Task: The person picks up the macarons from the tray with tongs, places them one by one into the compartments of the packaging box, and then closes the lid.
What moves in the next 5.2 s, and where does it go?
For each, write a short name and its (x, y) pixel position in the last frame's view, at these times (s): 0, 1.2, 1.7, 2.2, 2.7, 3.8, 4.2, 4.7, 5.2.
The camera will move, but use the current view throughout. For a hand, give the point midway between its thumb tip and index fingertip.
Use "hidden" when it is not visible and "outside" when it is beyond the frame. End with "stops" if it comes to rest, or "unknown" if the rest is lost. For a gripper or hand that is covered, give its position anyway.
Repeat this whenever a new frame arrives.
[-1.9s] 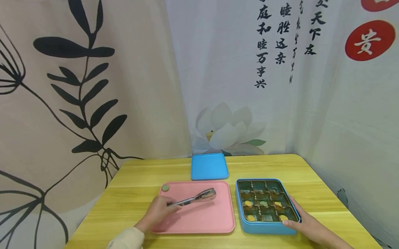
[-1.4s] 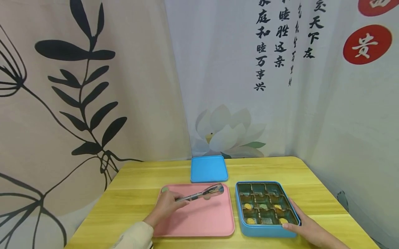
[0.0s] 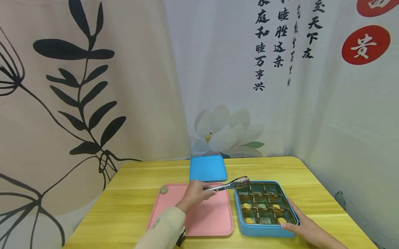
metal tongs: (223, 187) (217, 183) (204, 181) (189, 184) (181, 190) (183, 200) stops
pink macaron: (244, 183) (244, 195) stops
left hand: (210, 192) (203, 190) (190, 188) (177, 190) (168, 196) (170, 206) stops

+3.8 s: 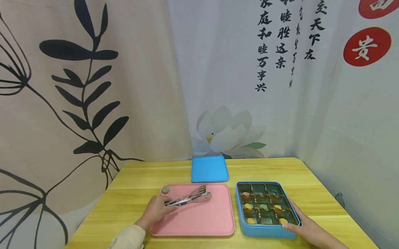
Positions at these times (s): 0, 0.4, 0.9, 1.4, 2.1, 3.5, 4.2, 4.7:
metal tongs: (185, 200) (185, 200) (184, 201) (184, 199) (184, 198) (203, 185) (228, 182) (236, 186)
green macaron: (207, 195) (207, 195) (207, 195) (206, 196) (206, 196) (226, 182) (250, 180) (258, 194)
left hand: (172, 206) (172, 206) (171, 206) (171, 205) (172, 204) (191, 191) (214, 189) (223, 191)

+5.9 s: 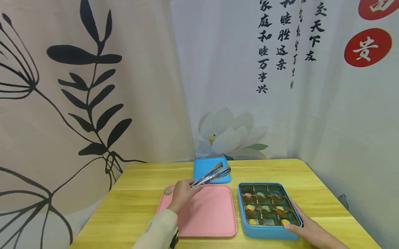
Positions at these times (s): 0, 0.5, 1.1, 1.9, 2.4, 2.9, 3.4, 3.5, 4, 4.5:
metal tongs: (206, 178) (186, 179) (163, 186) (152, 199) (151, 201) (150, 203) (154, 205) (154, 205) (155, 206) (159, 204)
green macaron: (168, 191) (168, 191) (168, 191) (168, 191) (168, 191) (168, 191) (172, 192) (173, 192) (175, 193) (179, 190)
left hand: (196, 187) (179, 187) (155, 194) (142, 208) (141, 211) (140, 212) (144, 214) (144, 214) (144, 217) (149, 211)

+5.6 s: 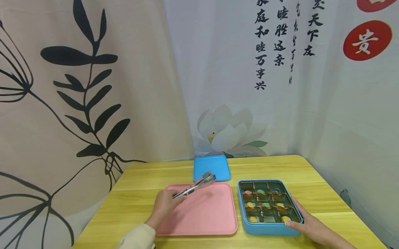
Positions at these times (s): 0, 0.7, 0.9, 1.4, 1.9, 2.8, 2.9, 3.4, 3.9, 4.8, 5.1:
metal tongs: (191, 189) (215, 182) (223, 181) (245, 182) (255, 184) (243, 179) (241, 178) (218, 171) (183, 165) (131, 179) (123, 184)
green macaron: (211, 178) (235, 174) (243, 174) (267, 177) (276, 181) (275, 193) stops
left hand: (179, 198) (203, 189) (210, 189) (231, 191) (238, 194) (230, 187) (228, 187) (208, 179) (173, 174) (123, 186) (112, 193)

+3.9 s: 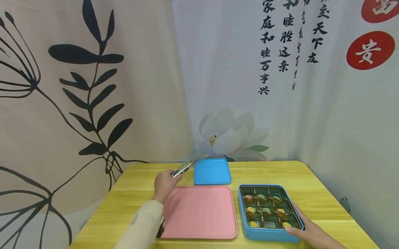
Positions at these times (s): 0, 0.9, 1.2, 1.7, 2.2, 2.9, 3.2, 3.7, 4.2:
metal tongs: (186, 166) (134, 178) (125, 183) (124, 192) (124, 196) (124, 200) (123, 202) (126, 198) (126, 198)
left hand: (174, 175) (124, 185) (113, 193) (113, 201) (114, 206) (115, 208) (115, 208) (117, 199) (128, 185)

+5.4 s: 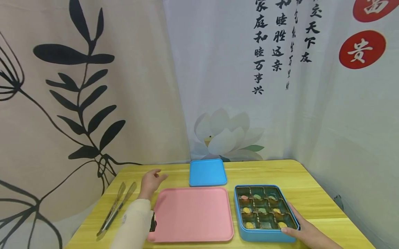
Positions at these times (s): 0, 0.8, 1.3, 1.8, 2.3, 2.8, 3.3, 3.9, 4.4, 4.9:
left hand: (159, 172) (174, 169) (182, 171) (185, 173) (186, 174) (186, 176) (185, 177) (185, 177) (185, 173) (186, 171)

